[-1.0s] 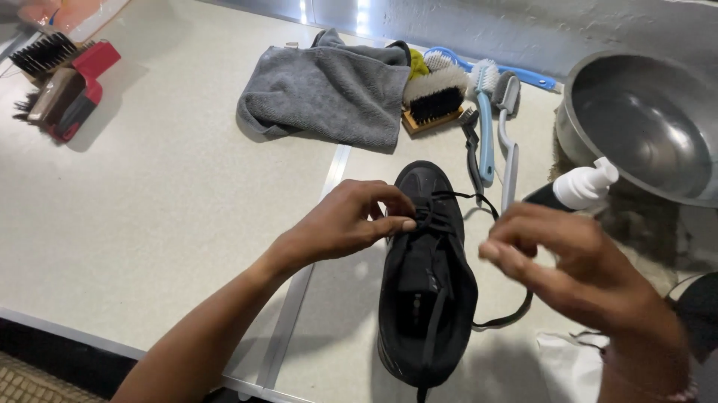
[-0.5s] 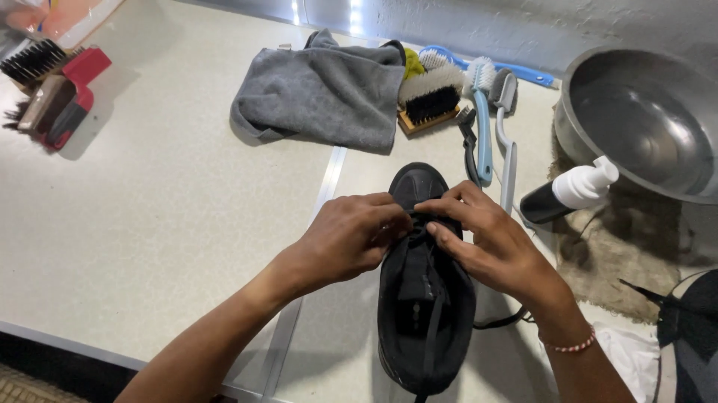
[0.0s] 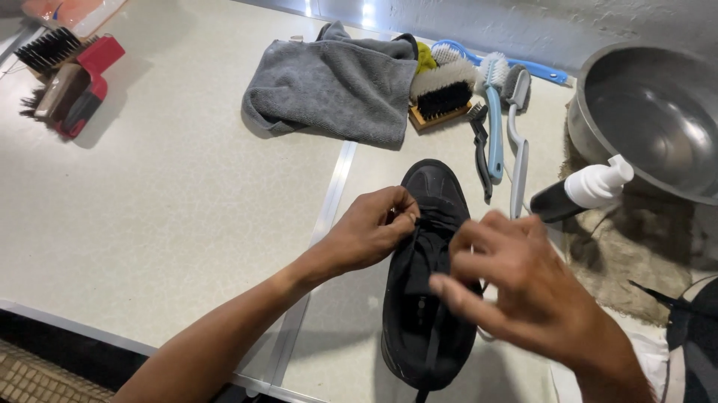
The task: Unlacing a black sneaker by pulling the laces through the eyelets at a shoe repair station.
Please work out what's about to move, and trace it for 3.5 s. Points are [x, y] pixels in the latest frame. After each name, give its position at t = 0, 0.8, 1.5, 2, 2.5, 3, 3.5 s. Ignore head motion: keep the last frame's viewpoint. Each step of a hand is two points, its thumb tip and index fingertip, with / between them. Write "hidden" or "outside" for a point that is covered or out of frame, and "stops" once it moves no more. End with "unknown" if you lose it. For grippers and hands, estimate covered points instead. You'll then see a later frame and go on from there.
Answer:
black sneaker: [426, 274] [425, 273] [435, 279] [438, 273] stops
black shoelace: [434, 224] [421, 245] [431, 252] [430, 219] [429, 250] [437, 210] [435, 244]
left hand: [410, 217]/[413, 222] [410, 256]/[394, 247] [392, 266]/[401, 237] [398, 270]/[399, 224] [399, 267]/[398, 223] [397, 275]/[403, 228] [401, 272]/[403, 228]
right hand: [439, 283]/[463, 293] [421, 220]/[412, 213] [421, 227]/[425, 223] [443, 196]/[431, 179] [418, 218]/[426, 218] [449, 164]/[444, 145] [424, 225]/[416, 216]

